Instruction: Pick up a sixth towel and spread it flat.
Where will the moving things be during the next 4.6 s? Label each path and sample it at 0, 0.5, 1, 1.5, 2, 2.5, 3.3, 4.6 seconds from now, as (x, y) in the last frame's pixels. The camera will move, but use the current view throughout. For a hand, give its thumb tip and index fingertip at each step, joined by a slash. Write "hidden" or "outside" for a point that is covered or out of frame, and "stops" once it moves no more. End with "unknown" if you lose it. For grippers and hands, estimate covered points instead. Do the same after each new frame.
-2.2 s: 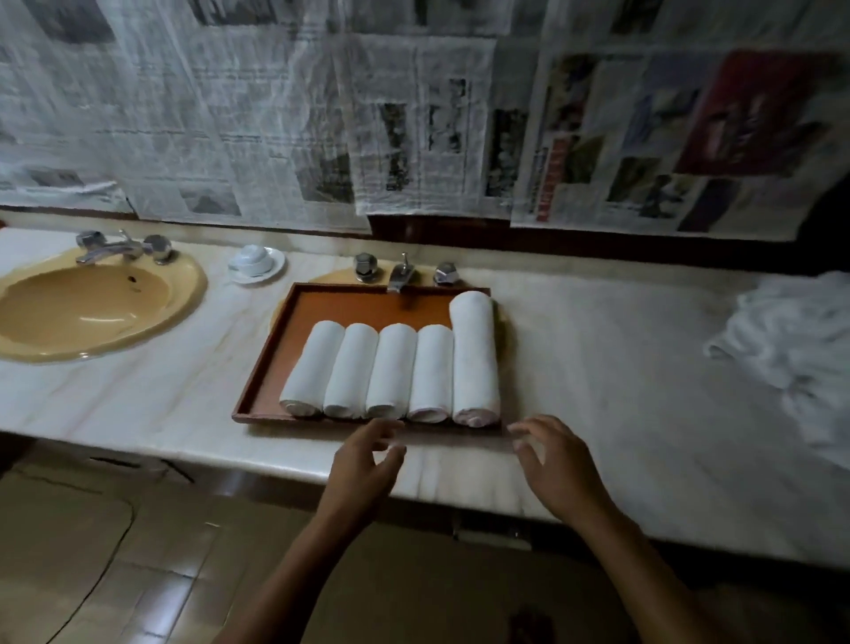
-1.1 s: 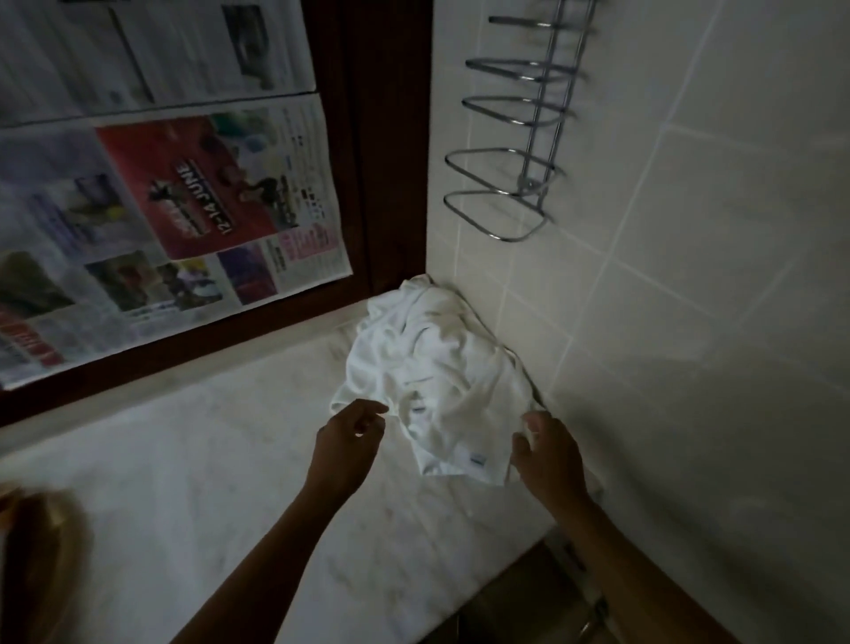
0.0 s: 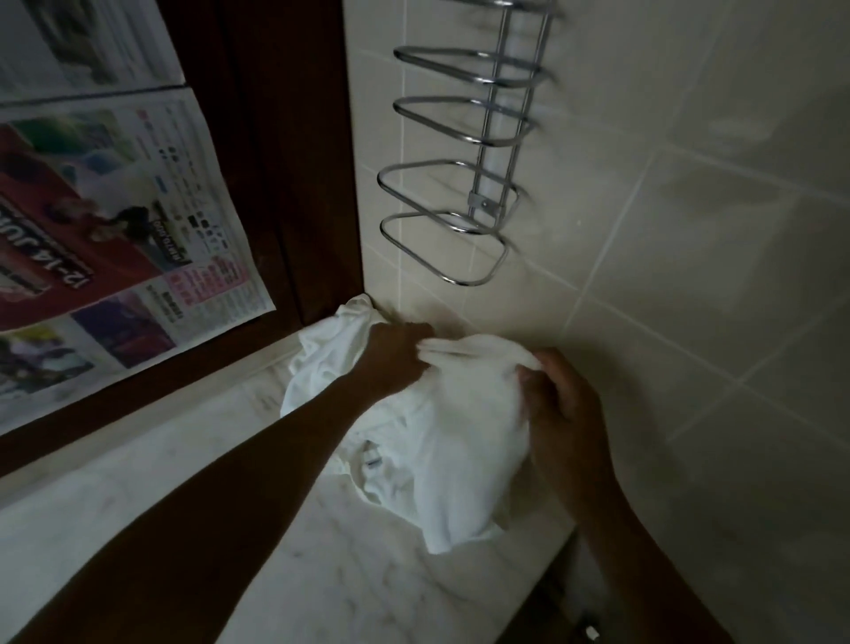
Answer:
white hand towel: (458, 432) (453, 526) outside outside outside outside outside (201, 590)
left hand: (426, 357)/(429, 348) (344, 464)/(350, 457) outside outside outside unknown
right hand: (524, 370)/(513, 369) (569, 462)/(572, 482) outside outside outside outside (258, 544)/(262, 541) (179, 450)/(195, 416)

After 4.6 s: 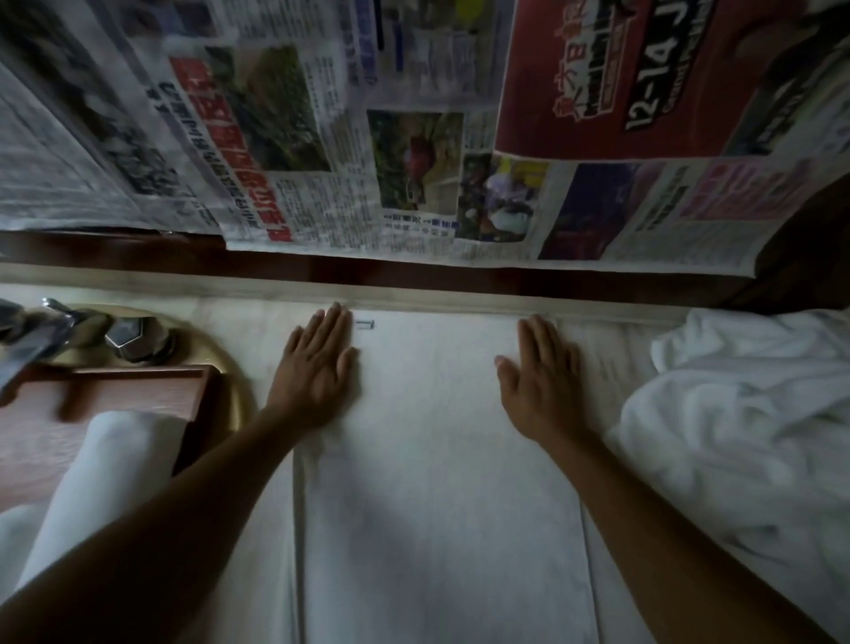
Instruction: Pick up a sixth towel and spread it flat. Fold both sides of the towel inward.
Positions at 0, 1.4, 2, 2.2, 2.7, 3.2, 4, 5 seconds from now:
white hand towel: (441, 491) (438, 606) outside outside outside outside (430, 588) (396, 596)
left hand: (350, 349)/(342, 313) outside/(264, 587) outside outside outside outside (613, 628)/(578, 570) (514, 597)/(511, 624)
right hand: (503, 360)/(525, 329) (581, 641)/(597, 585) outside outside outside outside (555, 345)/(565, 334) (503, 315)/(492, 297)

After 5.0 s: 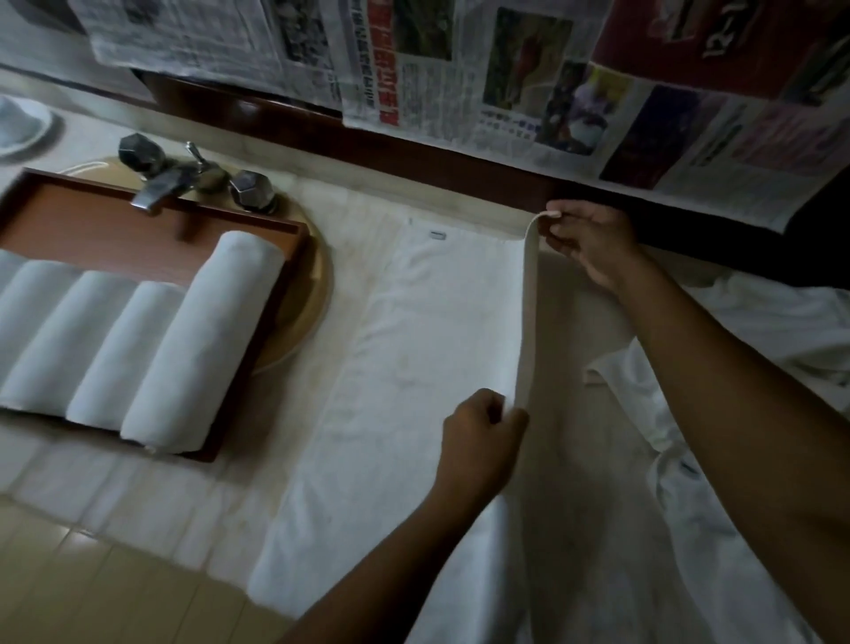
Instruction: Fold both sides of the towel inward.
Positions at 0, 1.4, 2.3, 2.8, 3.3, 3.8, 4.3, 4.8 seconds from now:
white hand towel: (418, 418) (407, 392) (394, 397) (400, 417) (384, 420) (391, 436) (378, 433) (381, 429)
left hand: (515, 414)/(508, 430) (353, 373)/(340, 381) (329, 410)/(317, 419) (353, 449)/(363, 440) (305, 472)/(301, 495) (347, 500)/(353, 486) (275, 558)/(263, 580) (265, 546)/(266, 545)
right hand: (553, 229)/(548, 211) (408, 221)/(421, 219) (391, 294)/(391, 269) (381, 340)/(375, 311) (381, 339)/(374, 312) (364, 389)/(352, 359) (365, 391)/(352, 358) (330, 478)/(324, 428)

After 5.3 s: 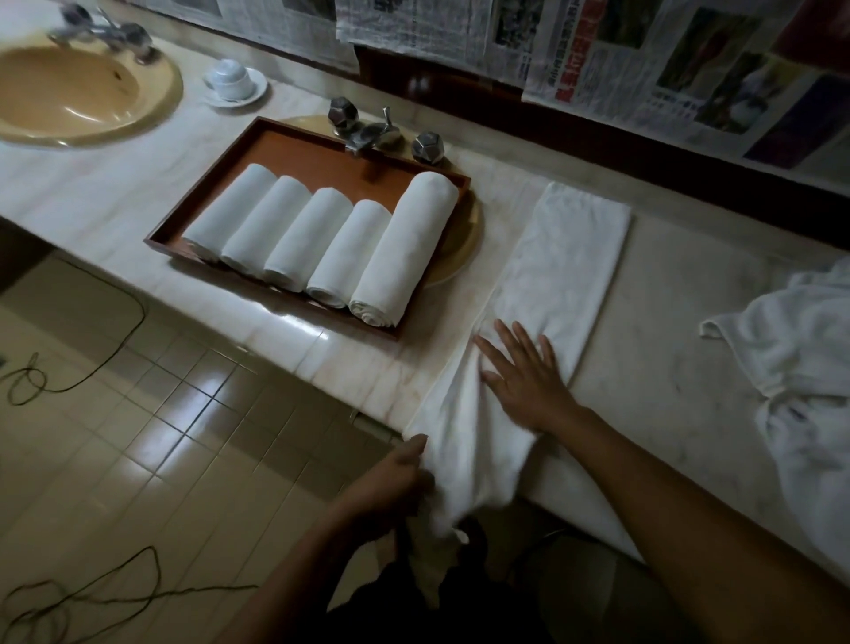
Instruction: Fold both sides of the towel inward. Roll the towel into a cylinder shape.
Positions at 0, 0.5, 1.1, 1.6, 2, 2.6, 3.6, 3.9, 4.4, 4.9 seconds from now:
white hand towel: (518, 352) (518, 345) (517, 349) (525, 352) (528, 346) (539, 319) (545, 312) (542, 312) (534, 335) (536, 341)
left hand: (431, 484)/(450, 459) (403, 442)/(405, 442) (418, 411)/(413, 412) (432, 414)/(428, 401) (490, 392)/(503, 357) (538, 290)/(545, 266) (478, 366)/(486, 333) (451, 403)/(466, 374) (418, 450)/(451, 452) (437, 429)/(445, 430)
right hand: (485, 372)/(482, 338) (516, 403)/(540, 374) (542, 451)/(546, 457) (546, 460)/(559, 452) (515, 402)/(537, 371) (561, 301)/(575, 283) (542, 401)/(560, 376) (515, 442)/(530, 409) (517, 489)/(508, 474) (525, 478)/(529, 470)

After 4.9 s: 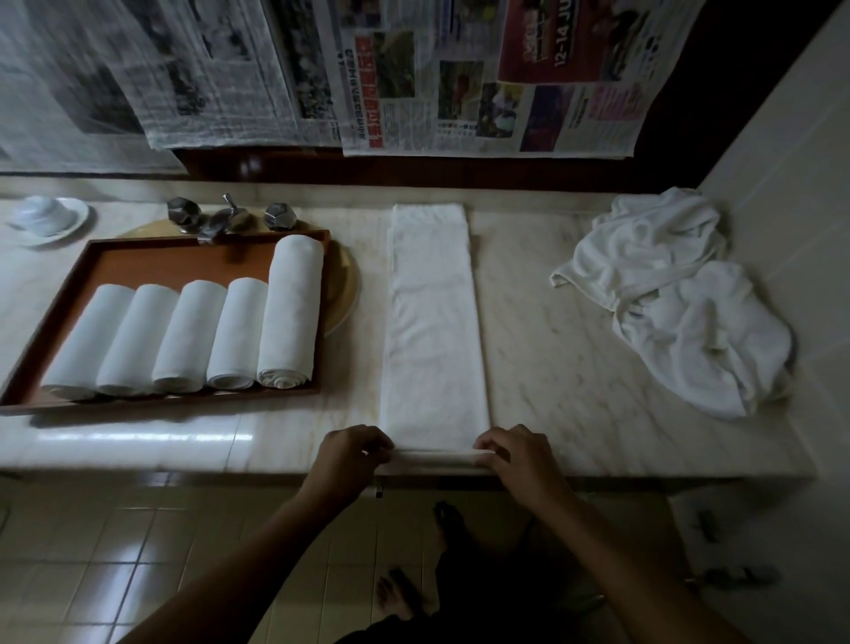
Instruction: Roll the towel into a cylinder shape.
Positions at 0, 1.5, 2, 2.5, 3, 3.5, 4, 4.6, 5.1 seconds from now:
left hand: (386, 453)/(393, 450) (389, 439)/(400, 432) (389, 419)/(392, 413) (396, 468)/(411, 431) (392, 428)/(398, 418) (395, 435)/(403, 413) (391, 452)/(413, 411) (400, 447)/(400, 441) (402, 441)/(397, 420)
right hand: (475, 455)/(476, 448) (483, 434)/(468, 431) (476, 418)/(470, 414) (473, 442)/(456, 426) (475, 426)/(464, 418) (459, 458)/(444, 422) (467, 437)/(451, 420) (465, 435)/(456, 439) (464, 473)/(442, 434)

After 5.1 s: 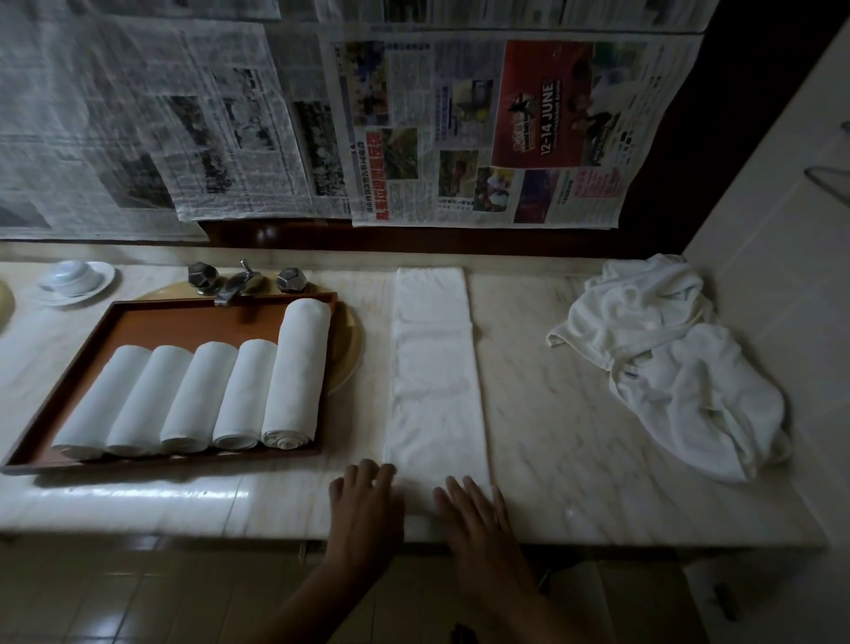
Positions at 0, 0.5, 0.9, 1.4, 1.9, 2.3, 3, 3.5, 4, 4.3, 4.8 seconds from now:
white hand towel: (436, 401) (435, 396) (435, 408) (435, 402) (434, 396) (438, 421) (436, 420) (435, 410) (432, 428) (433, 428) (435, 415)
left hand: (402, 505)/(398, 482) (384, 554)/(406, 486) (401, 514)/(403, 500) (399, 492)/(395, 465) (386, 536)/(406, 473) (402, 528)/(406, 499) (395, 488)/(395, 481) (396, 536)/(407, 465) (404, 515)/(401, 486) (403, 494)/(400, 479) (430, 514)/(420, 459)
right hand: (464, 540)/(442, 497) (481, 553)/(452, 494) (471, 511)/(458, 491) (468, 540)/(445, 499) (477, 518)/(446, 460) (456, 526)/(450, 499) (462, 538)/(448, 502) (470, 517)/(443, 466) (462, 515)/(456, 480) (465, 504)/(458, 479) (466, 462)/(450, 439)

